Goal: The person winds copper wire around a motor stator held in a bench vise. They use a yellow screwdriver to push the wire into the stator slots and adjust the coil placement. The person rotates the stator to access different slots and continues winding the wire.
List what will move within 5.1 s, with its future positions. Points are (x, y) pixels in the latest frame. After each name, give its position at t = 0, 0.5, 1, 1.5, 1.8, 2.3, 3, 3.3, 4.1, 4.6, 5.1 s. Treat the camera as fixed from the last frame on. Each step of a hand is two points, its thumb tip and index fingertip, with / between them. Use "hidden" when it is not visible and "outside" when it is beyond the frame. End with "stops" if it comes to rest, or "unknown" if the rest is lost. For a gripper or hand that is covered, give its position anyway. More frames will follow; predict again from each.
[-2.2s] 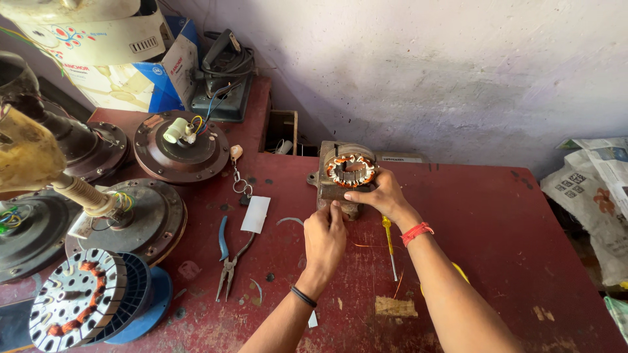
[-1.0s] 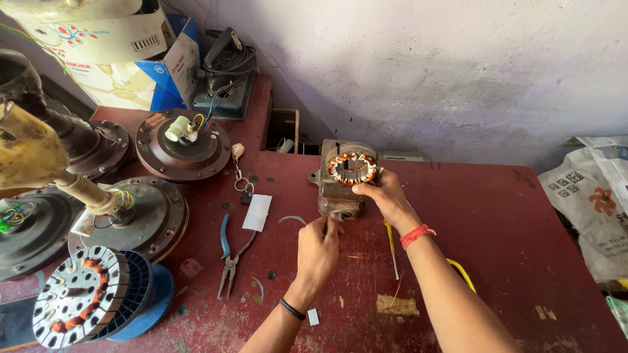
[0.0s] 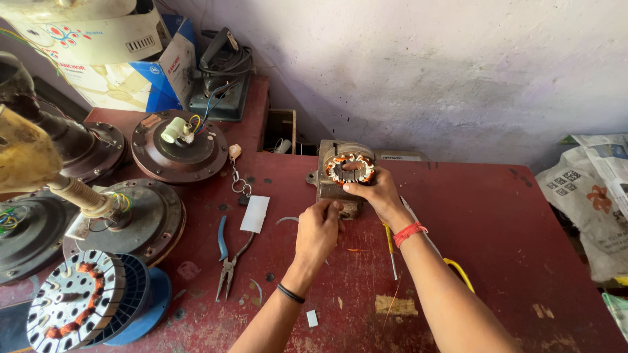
copper wire strand: (392, 299) (339, 200) (322, 245) (325, 230) (326, 221) (325, 232) hidden hidden hidden hidden hidden
left hand: (336, 202)/(342, 210) (340, 216)/(343, 220) (320, 275)/(319, 279) (344, 195)/(350, 204) (320, 238)/(323, 250) (329, 254)/(312, 247) (322, 272)/(323, 267) (331, 235)/(331, 248) (344, 179)/(347, 201) (342, 179)/(347, 201) (340, 183)/(346, 205)
right hand: (346, 189)/(344, 170) (345, 188)/(345, 173) (345, 187)/(347, 173) (345, 185)/(346, 172) (345, 187)/(346, 175) (343, 192)/(346, 175) (338, 197)/(338, 188) (339, 194)/(341, 189) (377, 160)/(367, 154) (356, 185)/(349, 167) (351, 188)/(347, 169)

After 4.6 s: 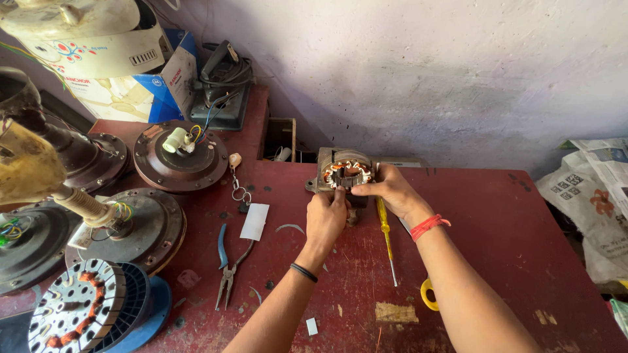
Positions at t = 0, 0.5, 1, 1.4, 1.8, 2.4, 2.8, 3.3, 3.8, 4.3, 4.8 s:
yellow screwdriver: (387, 237) (387, 237) (387, 237) (387, 237) (387, 237) (387, 237) (387, 237) (387, 237) (442, 201) (397, 181) (390, 190)
left hand: (341, 186)/(347, 207) (339, 190)/(346, 212) (338, 200)/(341, 224) (336, 212)/(338, 236) (338, 201)/(333, 207) (342, 195)/(338, 193) (343, 196)/(340, 193) (330, 189)/(304, 152) (344, 190)/(345, 168) (343, 193)/(346, 174) (347, 190)/(347, 174)
right hand: (356, 192)/(348, 174) (351, 195)/(347, 176) (352, 195)/(347, 178) (348, 196)/(346, 179) (350, 194)/(347, 173) (346, 195)/(347, 181) (348, 197)/(347, 184) (384, 248)/(395, 241) (398, 213)/(402, 212) (361, 183)/(367, 181) (359, 193)/(364, 190)

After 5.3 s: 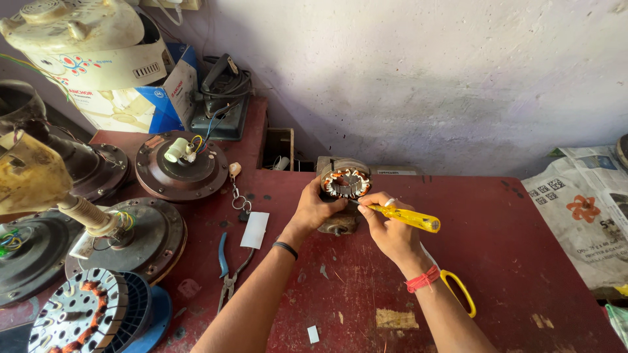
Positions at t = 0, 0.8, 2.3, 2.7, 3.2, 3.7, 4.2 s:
yellow screwdriver: (394, 214) (385, 242) (359, 239) stops
left hand: (346, 203)/(344, 182) (347, 202)/(343, 185) (341, 200)/(337, 175) (345, 198)/(338, 178) (343, 196)/(342, 172) (346, 196)/(341, 172) (344, 193)/(341, 167)
right hand: (361, 205)/(365, 202) (376, 264)/(382, 266) (349, 200)/(349, 187) (351, 199)/(355, 184) (352, 199)/(349, 178) (348, 196)/(346, 181) (349, 193)/(346, 179)

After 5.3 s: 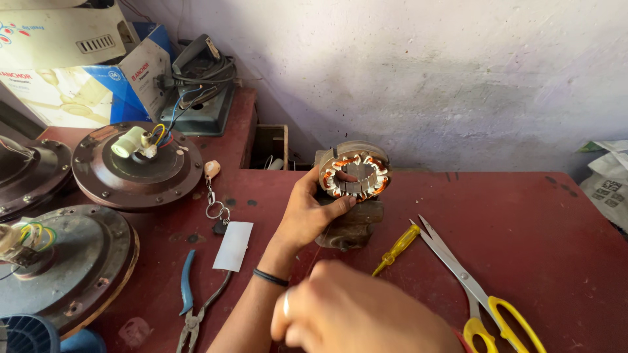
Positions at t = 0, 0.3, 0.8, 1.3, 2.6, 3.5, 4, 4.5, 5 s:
copper wire strand: (316, 255) (331, 256) (355, 258) (375, 259) (345, 270) (348, 273) (346, 278) (344, 284) (347, 286)
left hand: (353, 203)/(350, 180) (353, 203)/(349, 181) (345, 207)/(348, 180) (352, 210)/(350, 177) (359, 194)/(353, 172) (353, 207)/(339, 165) (356, 224)/(342, 246) (352, 204)/(345, 242) (354, 210)/(341, 245)
right hand: (308, 345)/(294, 341) (327, 340)/(305, 332) (341, 247)/(335, 239) (382, 222)/(376, 209) (367, 216)/(391, 153) (358, 195)/(370, 165) (357, 180)/(366, 170) (362, 205)/(359, 179) (360, 209)/(351, 179)

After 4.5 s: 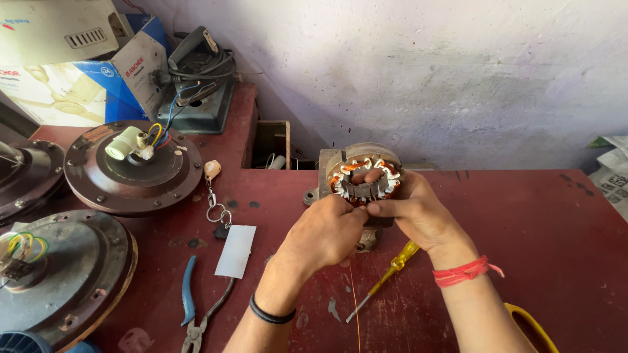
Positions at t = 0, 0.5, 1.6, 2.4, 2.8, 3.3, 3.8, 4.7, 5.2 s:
yellow screwdriver: (387, 275) (387, 275) (387, 275) (387, 275) (387, 275) (387, 275) (387, 275) (436, 214) (464, 206)
copper wire strand: (353, 292) (357, 295) (350, 301) (342, 311) (350, 302) stops
left hand: (359, 208)/(353, 246) (362, 213)/(348, 250) (348, 242)/(339, 276) (343, 259)/(334, 290) (347, 227)/(320, 234) (358, 205)/(355, 169) (362, 207)/(357, 177) stops
right hand: (370, 208)/(367, 180) (368, 212)/(357, 180) (365, 219)/(358, 185) (363, 213)/(356, 183) (365, 206)/(357, 182) (364, 212)/(354, 180) (396, 237)/(420, 235) (425, 226)/(425, 219) (444, 203)/(443, 189)

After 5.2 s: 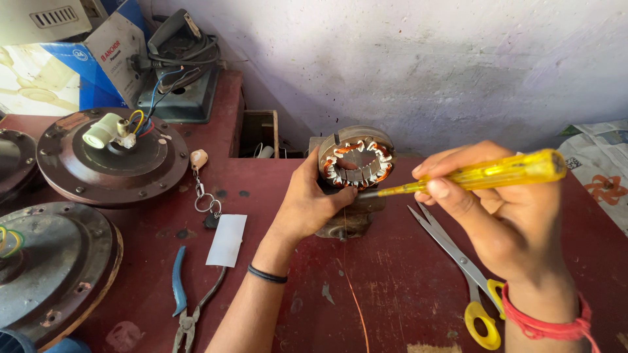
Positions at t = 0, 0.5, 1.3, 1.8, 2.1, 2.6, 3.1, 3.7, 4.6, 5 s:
yellow screwdriver: (461, 179) (441, 184) (506, 178) (463, 217) (450, 232) (436, 240) (469, 194) (438, 186) (421, 248) (403, 265)
right hand: (436, 183)/(434, 170) (414, 186)/(414, 178) (461, 174)/(461, 176) (416, 204)/(417, 207) (408, 217)/(409, 211) (399, 240)/(396, 214) (421, 177)/(423, 176) (406, 176)/(408, 180) (394, 228)/(406, 230) (383, 205)/(385, 156)

